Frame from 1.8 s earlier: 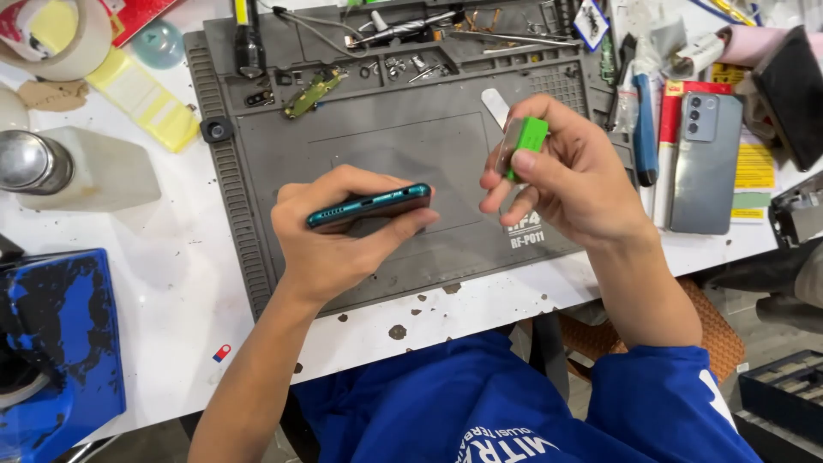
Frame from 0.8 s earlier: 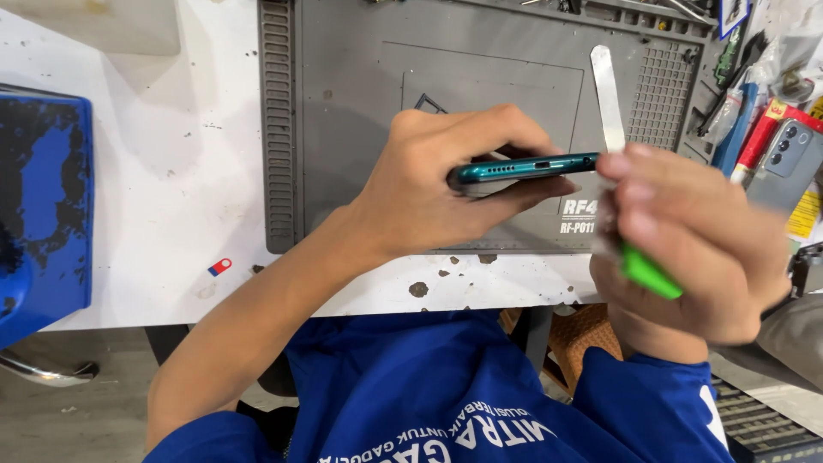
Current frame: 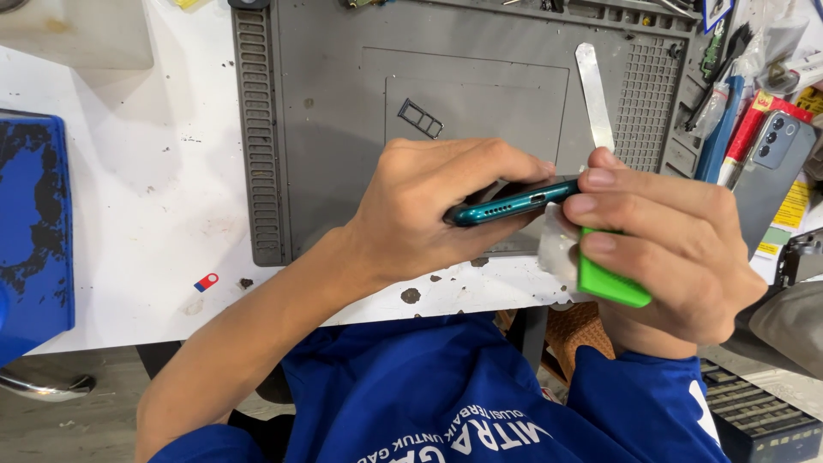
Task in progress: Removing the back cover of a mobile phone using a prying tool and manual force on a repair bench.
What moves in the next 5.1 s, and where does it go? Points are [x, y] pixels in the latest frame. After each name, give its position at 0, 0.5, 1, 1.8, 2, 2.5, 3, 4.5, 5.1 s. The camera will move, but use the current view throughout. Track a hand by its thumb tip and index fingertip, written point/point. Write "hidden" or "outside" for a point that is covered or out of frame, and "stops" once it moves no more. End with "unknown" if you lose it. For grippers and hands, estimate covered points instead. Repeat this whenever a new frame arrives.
teal-blue smartphone: [517, 205] [508, 209] [505, 209] [480, 195] [480, 196] [480, 194] [509, 172] [554, 164] [561, 181]
green-handled prying blade: [597, 270] [577, 282] [554, 278] [644, 238] [633, 239] [637, 233] [667, 200] [697, 190] [673, 214]
left hand: [543, 193]/[531, 184] [544, 195]/[528, 193] [536, 203]/[528, 182] [539, 221]/[522, 179] [539, 219]/[527, 178] [547, 217]/[532, 175] [583, 194]/[569, 156] [608, 179]/[583, 160] [598, 184]/[589, 163]
right hand: [573, 235]/[599, 229] [570, 231]/[587, 238] [550, 206]/[561, 225] [618, 247]/[604, 206] [603, 238]/[594, 206] [589, 215]/[599, 200] [625, 142]/[629, 162] [687, 141]/[659, 159] [647, 203]/[629, 168]

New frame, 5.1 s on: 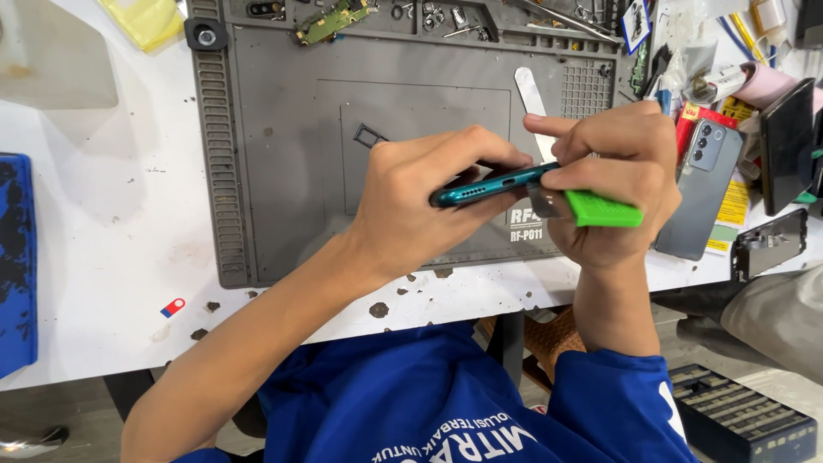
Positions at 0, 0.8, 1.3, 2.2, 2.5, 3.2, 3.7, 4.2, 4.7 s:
teal-blue smartphone: [496, 185] [502, 201] [496, 191] [490, 187] [493, 184] [469, 167] [478, 159] [469, 167] [481, 165]
green-handled prying blade: [592, 207] [591, 232] [582, 217] [539, 235] [552, 221] [536, 218] [515, 201] [541, 220] [530, 115]
left hand: [530, 186]/[519, 168] [522, 183]/[510, 181] [526, 183]/[507, 172] [515, 180]/[508, 172] [506, 176]/[509, 169] [506, 183]/[488, 145] [467, 173]/[488, 150] [493, 186]/[489, 165] [520, 122]/[467, 109]
right hand: [566, 198]/[554, 170] [542, 222]/[562, 198] [550, 192]/[553, 179] [525, 182]/[542, 188] [532, 211]/[530, 181] [533, 164]/[524, 160] [610, 159]/[552, 144] [526, 172]/[511, 162] [608, 132]/[494, 81]

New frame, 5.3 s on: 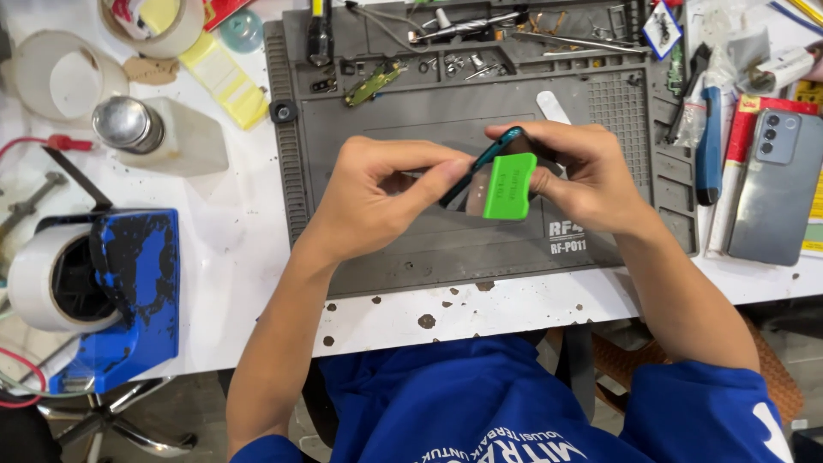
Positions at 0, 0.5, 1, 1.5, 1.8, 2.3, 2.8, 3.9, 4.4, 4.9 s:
teal-blue smartphone: [486, 163] [480, 168] [479, 166] [482, 184] [470, 185] [485, 195] [492, 196] [459, 202] [450, 224] [450, 221]
green-handled prying blade: [504, 186] [502, 198] [501, 192] [453, 171] [435, 147] [456, 125] [534, 54] stops
left hand: [460, 165]/[474, 170] [453, 184]/[465, 176] [445, 179]/[459, 188] [426, 167]/[468, 149] [422, 156]/[453, 141] [428, 156]/[455, 139] [427, 174]/[462, 157] [380, 184]/[418, 166] [353, 226]/[391, 207] [319, 212]/[387, 203]
right hand: [518, 177]/[499, 135] [512, 171]/[499, 135] [512, 176]/[499, 136] [504, 178]/[478, 123] [456, 175]/[444, 96] [430, 133]/[433, 139] [516, 143]/[499, 140] [528, 210]/[514, 193] [536, 225]/[521, 210] [534, 230]/[518, 217]

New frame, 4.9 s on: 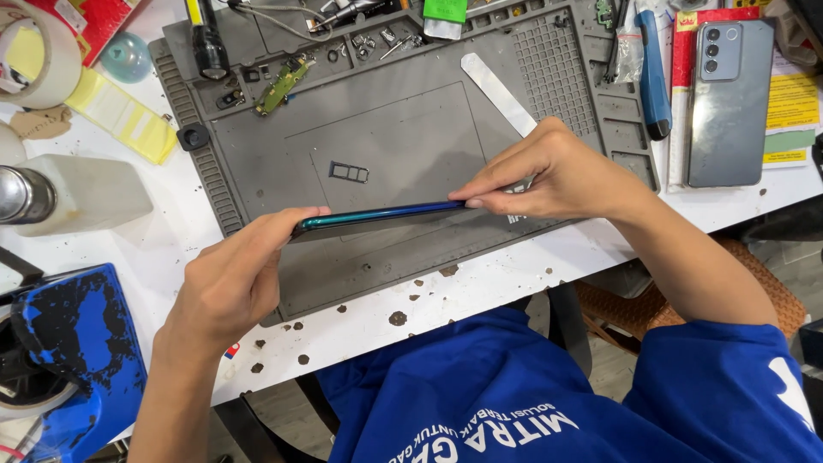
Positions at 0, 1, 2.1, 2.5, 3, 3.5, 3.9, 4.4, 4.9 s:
teal-blue smartphone: [382, 219] [377, 219] [389, 164] [375, 200] [370, 216] [365, 202] [361, 210] stops
left hand: [241, 240]/[307, 216] [257, 242]/[315, 217] [299, 209]/[362, 157] [301, 228]/[358, 187] [335, 242]/[347, 217] [334, 218]/[313, 226] [304, 226]/[325, 225] [305, 226]/[305, 247] [316, 232]/[319, 238]
right hand: [474, 208]/[455, 198] [453, 196]/[436, 195] [423, 143]/[402, 143] [413, 174]/[390, 173] [396, 182]/[375, 190] [397, 184]/[363, 188] [387, 178]/[351, 200] [383, 188]/[352, 200] [384, 201]/[357, 199]

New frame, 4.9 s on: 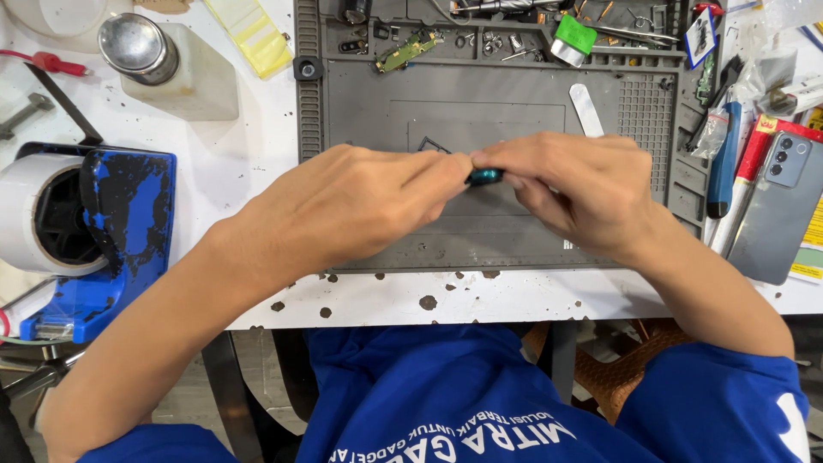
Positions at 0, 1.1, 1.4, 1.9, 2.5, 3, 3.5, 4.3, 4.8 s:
teal-blue smartphone: [484, 176] [498, 213] [497, 207] [498, 139] [473, 153] [455, 164] [465, 153] [473, 138] [471, 161]
left hand: [425, 185]/[432, 190] [448, 207]/[465, 201] [469, 198]/[445, 204] [442, 33]/[485, 89] [439, 115]/[489, 122] [444, 150]/[446, 133] [473, 216]/[473, 124] [463, 186]/[474, 77] [435, 192]/[451, 128]
right hand: [519, 174]/[481, 166] [520, 228]/[496, 205] [523, 221]/[497, 192] [520, 156]/[533, 147] [570, 132]/[522, 144] [534, 148]/[499, 115] [563, 138]/[525, 112] [542, 132]/[524, 111] [535, 138]/[508, 121]

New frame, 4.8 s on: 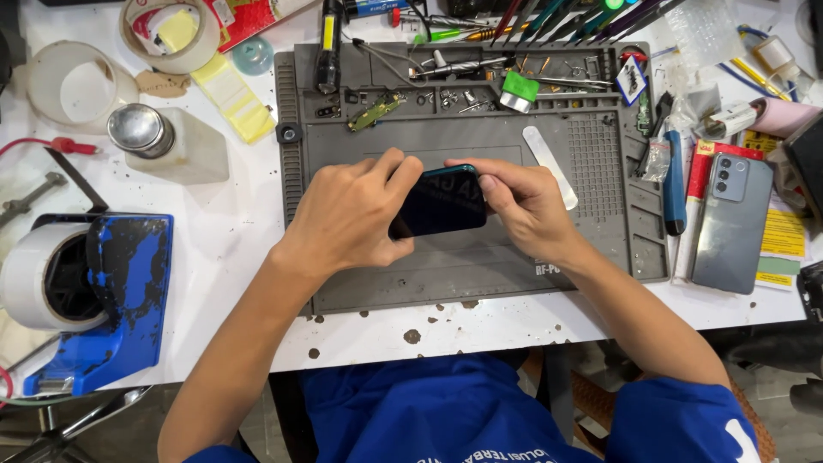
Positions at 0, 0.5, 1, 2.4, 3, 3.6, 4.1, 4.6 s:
teal-blue smartphone: [435, 202] [437, 200] [440, 208] [437, 182] [458, 216] [450, 199] [425, 152] [402, 174]
left hand: [406, 232]/[412, 176] [424, 236]/[409, 178] [415, 245]/[410, 188] [445, 215]/[400, 168] [418, 210]/[416, 200] [404, 227]/[390, 196] [399, 176]/[394, 134] [399, 164]/[389, 143]
right hand: [490, 178]/[465, 165] [483, 167]/[454, 153] [484, 171]/[458, 154] [472, 228]/[463, 154] [505, 200]/[482, 184] [507, 203]/[512, 175] [490, 183]/[510, 141] [489, 223]/[483, 173]

